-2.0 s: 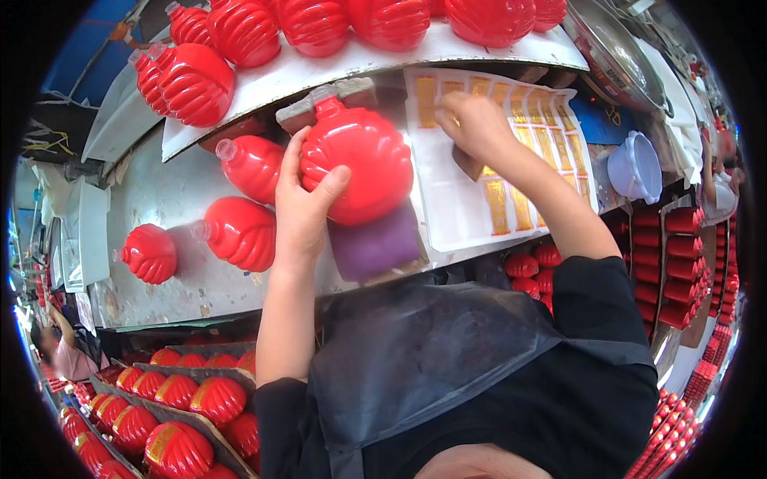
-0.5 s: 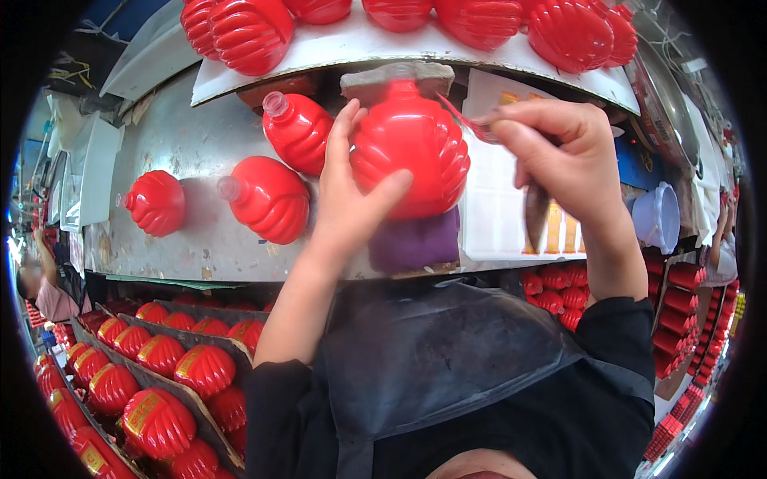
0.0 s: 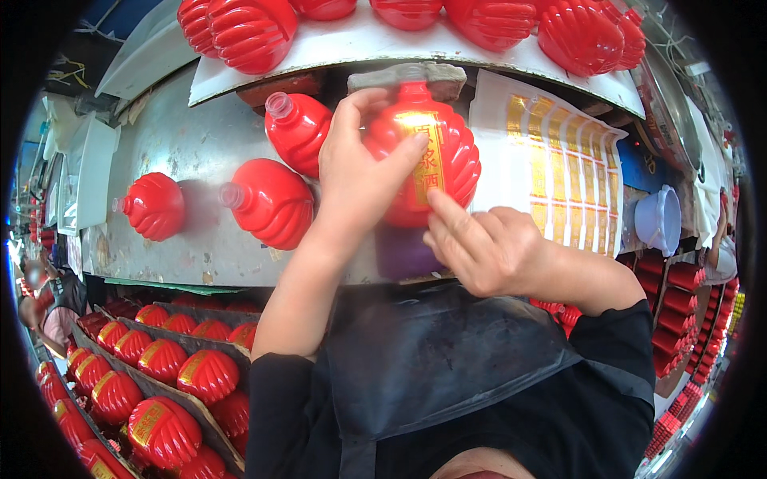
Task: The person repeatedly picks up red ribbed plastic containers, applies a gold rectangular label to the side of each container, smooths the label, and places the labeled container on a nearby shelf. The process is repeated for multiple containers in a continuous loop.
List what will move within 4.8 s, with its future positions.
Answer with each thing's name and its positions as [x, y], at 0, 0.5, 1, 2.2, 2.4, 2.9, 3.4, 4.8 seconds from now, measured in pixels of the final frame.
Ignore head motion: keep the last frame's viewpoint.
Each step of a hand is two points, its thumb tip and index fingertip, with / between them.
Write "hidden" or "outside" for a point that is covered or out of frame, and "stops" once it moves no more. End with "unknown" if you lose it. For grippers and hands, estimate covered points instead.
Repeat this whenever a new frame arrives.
brown flat scraper: [513, 218] [481, 211] [508, 215] [493, 223] [486, 228] [487, 231] [487, 216] [414, 200]
left hand: [422, 138]/[377, 93] [437, 198]/[374, 117] [383, 163]/[367, 113] [388, 163]/[368, 115] [406, 168]/[366, 112] [413, 175]/[365, 114] [425, 164]/[404, 99] [389, 151]/[361, 98]
right hand: [442, 230]/[443, 211] [436, 148]/[428, 107] [459, 143]/[449, 87] [451, 157]/[448, 95] [437, 171]/[448, 93] [439, 175]/[451, 96] [441, 159]/[432, 106] [450, 220]/[431, 218]

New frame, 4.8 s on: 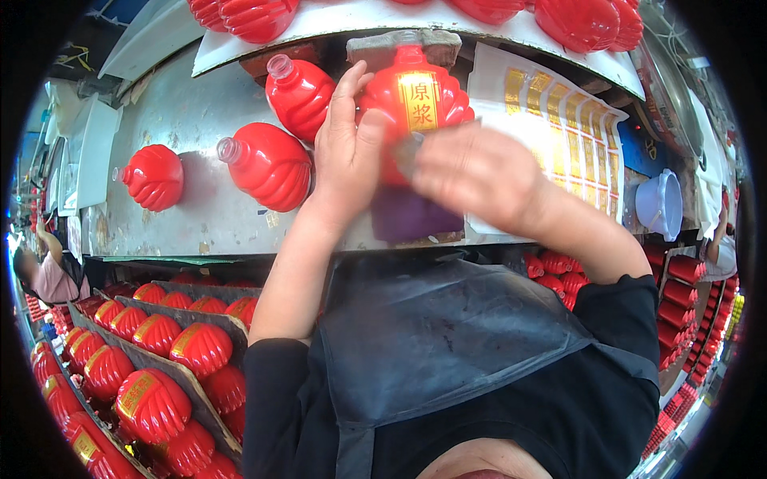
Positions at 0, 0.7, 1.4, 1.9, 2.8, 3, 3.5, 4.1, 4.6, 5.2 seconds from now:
brown flat scraper: [407, 156] [484, 169] [479, 178] [487, 165] [409, 154] [425, 178] [492, 174] [466, 201] [470, 200] [483, 185]
left hand: [383, 112]/[356, 65] [403, 144]/[358, 93] [416, 123]/[396, 63] [419, 125]/[400, 66] [367, 103]/[367, 73] [375, 107]/[365, 76] [415, 146]/[367, 93] [419, 150]/[372, 94] [416, 133]/[369, 87] [408, 104]/[372, 72]
right hand: [444, 177]/[425, 173] [493, 138]/[483, 116] [442, 123]/[430, 72] [453, 97]/[441, 55] [431, 201]/[419, 183] [451, 192]/[448, 185] [497, 146]/[490, 131] [435, 160]/[465, 95] [433, 156]/[465, 89] [457, 131]/[466, 94]

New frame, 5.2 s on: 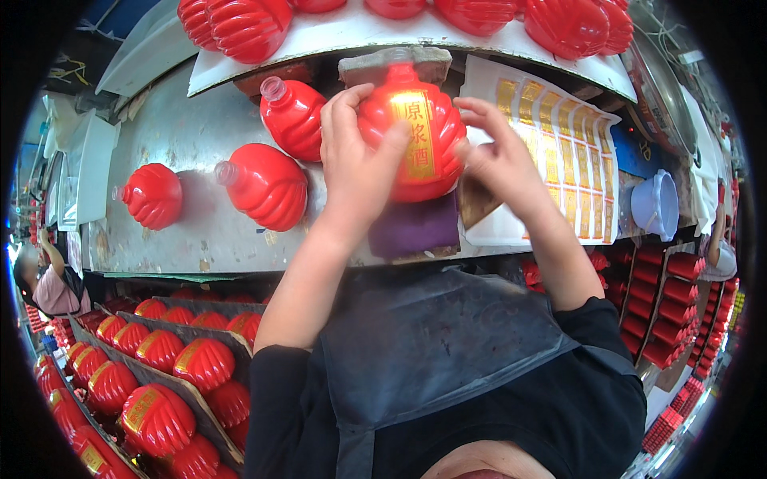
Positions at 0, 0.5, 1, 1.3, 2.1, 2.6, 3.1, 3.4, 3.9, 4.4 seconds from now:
red ribbed bottle: [411, 137] [412, 140] [405, 142] [408, 140] [407, 138] [414, 148] [416, 149] [418, 153] [410, 156] [412, 176]
brown flat scraper: [478, 200] [435, 62] [403, 135] [414, 200] [428, 190] [405, 83] [426, 83] [419, 91] [465, 119] [452, 96]
gold rectangular label: [415, 134] [412, 136] [412, 136] [412, 136] [412, 136] [412, 136] [412, 136] [422, 154] [425, 160] [437, 195]
left hand: [401, 122]/[366, 90] [401, 128]/[361, 87] [367, 105]/[364, 92] [359, 127]/[348, 104] [372, 143]/[351, 107] [362, 104]/[372, 88] [389, 120]/[361, 74] [419, 144]/[378, 71] [397, 103]/[385, 76] [366, 108]/[366, 92]
right hand: [451, 148]/[459, 109] [435, 56]/[429, 29] [430, 151]/[420, 139] [443, 219]/[433, 211] [442, 193]/[435, 178] [405, 73]/[383, 53] [424, 71]/[408, 48] [423, 83]/[408, 54] [465, 132]/[469, 99] [463, 94]/[461, 62]

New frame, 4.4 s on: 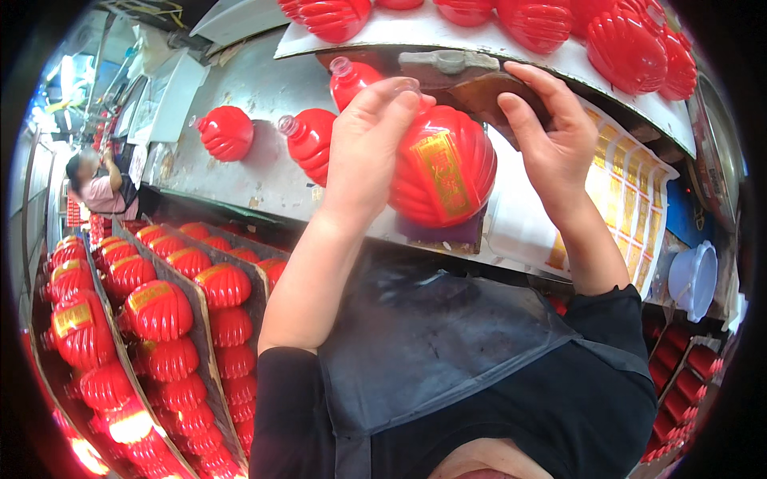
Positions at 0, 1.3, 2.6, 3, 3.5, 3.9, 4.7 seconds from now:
red ribbed bottle: [312, 144] [312, 144] [323, 152] [338, 163] hidden [726, 156] [726, 156]
red ribbed bottle: [225, 133] [225, 133] [225, 133] [225, 133] [225, 133] [236, 122] [310, 124]
brown flat scraper: [489, 98] [297, 117] [336, 121] [385, 144] [659, 165] [731, 196] [703, 194]
right hand: [499, 98]/[502, 69] [284, 97]/[266, 72] [293, 92]/[318, 87] [333, 122]/[344, 105] unknown

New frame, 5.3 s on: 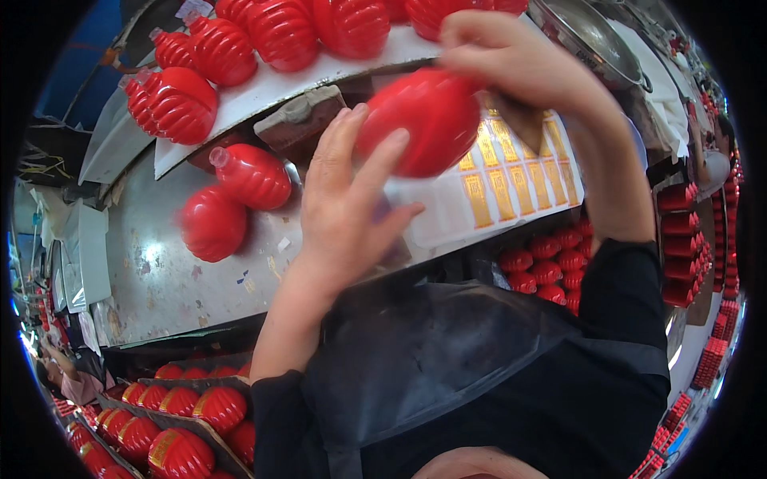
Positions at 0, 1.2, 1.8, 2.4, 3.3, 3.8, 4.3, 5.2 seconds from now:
red ribbed bottle: [419, 122] [335, 165] [343, 168] [339, 169] [347, 169] [341, 169] stops
brown flat scraper: [523, 122] [510, 211] [458, 203] [390, 196] [422, 208] [415, 222] [413, 217] [423, 215]
gold rectangular label: hidden [450, 189] [333, 169] [334, 170] [340, 169] [332, 171] stops
left hand: [403, 200]/[391, 129] [331, 179]/[285, 142] [328, 154]/[296, 134] [354, 199]/[279, 155] [368, 226]/[286, 164] [324, 190]/[326, 149] [312, 184]/[300, 144] [318, 205]/[290, 156]
right hand: [441, 58]/[452, 61] [463, 173]/[464, 183] [370, 197]/[351, 186] [341, 169]/[321, 137] [364, 166]/[355, 120] [355, 184]/[348, 115] [353, 181]/[350, 117] [376, 175]/[359, 118]

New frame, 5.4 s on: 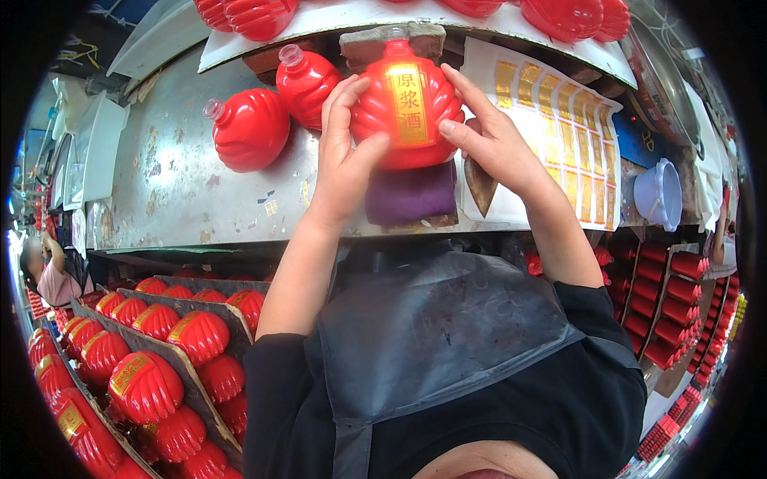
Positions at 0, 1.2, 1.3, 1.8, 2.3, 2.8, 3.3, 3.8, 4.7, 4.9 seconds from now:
brown flat scraper: [481, 182] [472, 165] [472, 164] [475, 164] [450, 140] [421, 115] [482, 142] [463, 190] [439, 43] [427, 60]
left hand: [381, 138]/[364, 82] [417, 126]/[394, 61] [417, 129]/[394, 64] [418, 130]/[396, 63] [408, 124]/[367, 61] [380, 108]/[356, 70] [406, 131]/[357, 83] [410, 134]/[357, 85] [418, 142]/[356, 84] [419, 144]/[359, 82]
right hand: [443, 129]/[447, 74] [428, 114]/[416, 64] [427, 116]/[417, 66] [429, 108]/[423, 58] [419, 68]/[400, 52] [451, 137]/[444, 127] [483, 121]/[473, 111] [426, 138]/[445, 76] [440, 38]/[441, 13] [428, 49]/[428, 22]

